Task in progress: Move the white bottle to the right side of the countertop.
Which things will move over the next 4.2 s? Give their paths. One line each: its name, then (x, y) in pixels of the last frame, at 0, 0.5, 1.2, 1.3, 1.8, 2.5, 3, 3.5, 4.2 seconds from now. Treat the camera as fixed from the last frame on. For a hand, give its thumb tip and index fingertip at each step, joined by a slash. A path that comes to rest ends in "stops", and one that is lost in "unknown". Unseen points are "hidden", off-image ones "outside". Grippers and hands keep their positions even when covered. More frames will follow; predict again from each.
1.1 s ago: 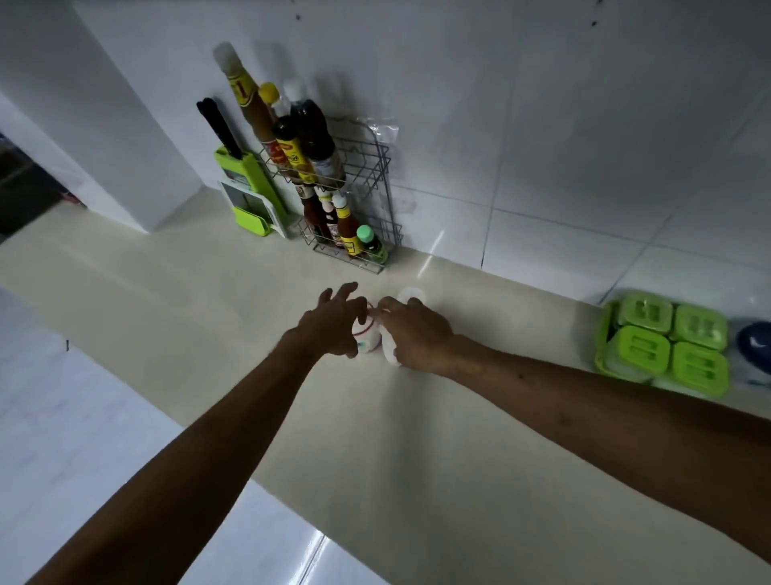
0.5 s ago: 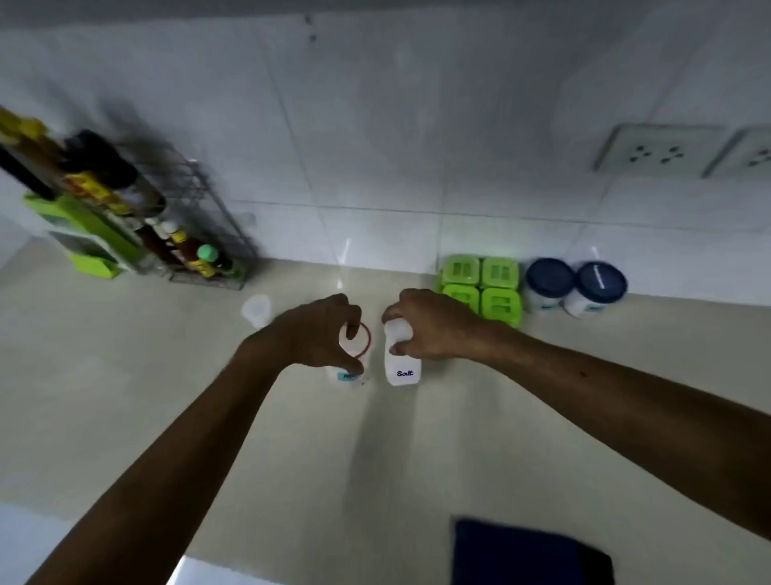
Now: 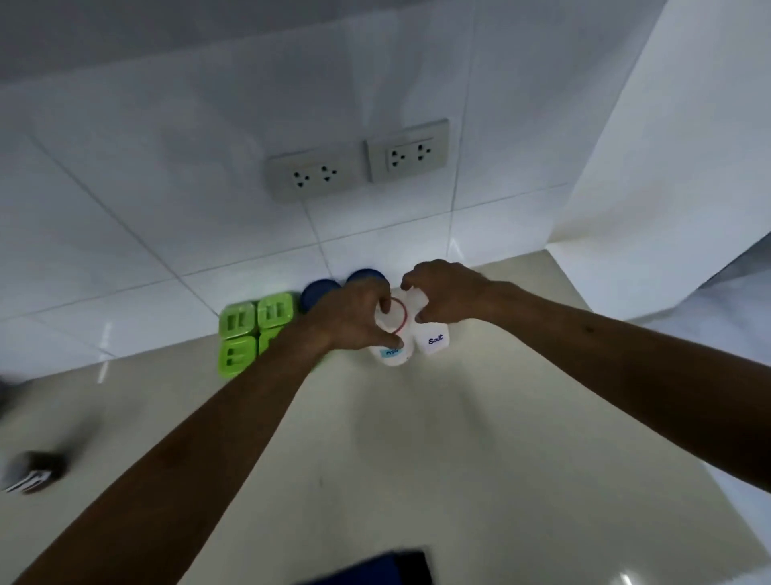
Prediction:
white salt bottle: (429, 328) (437, 281) (437, 270) stops
white jar with red rim: (392, 332) (412, 284) stops
small pepper shaker with white cap: (30, 470) (30, 470) (30, 470) (30, 470) (30, 470) (30, 474) (297, 415) (482, 298) (474, 271)
left hand: (400, 349)/(384, 313) (431, 298)/(410, 265) (415, 319)/(408, 281) (408, 322)/(402, 288) (217, 417)/(212, 401) (193, 504)/(167, 465) (279, 514)/(276, 457) (350, 484)/(313, 425) (350, 491)/(318, 430)
right hand: (419, 316)/(410, 293) (443, 277)/(437, 252) (443, 280)/(437, 238) (437, 288)/(436, 241) (202, 402)/(183, 378) outside (268, 421)/(266, 393) (486, 290)/(474, 274) (475, 271)/(484, 246)

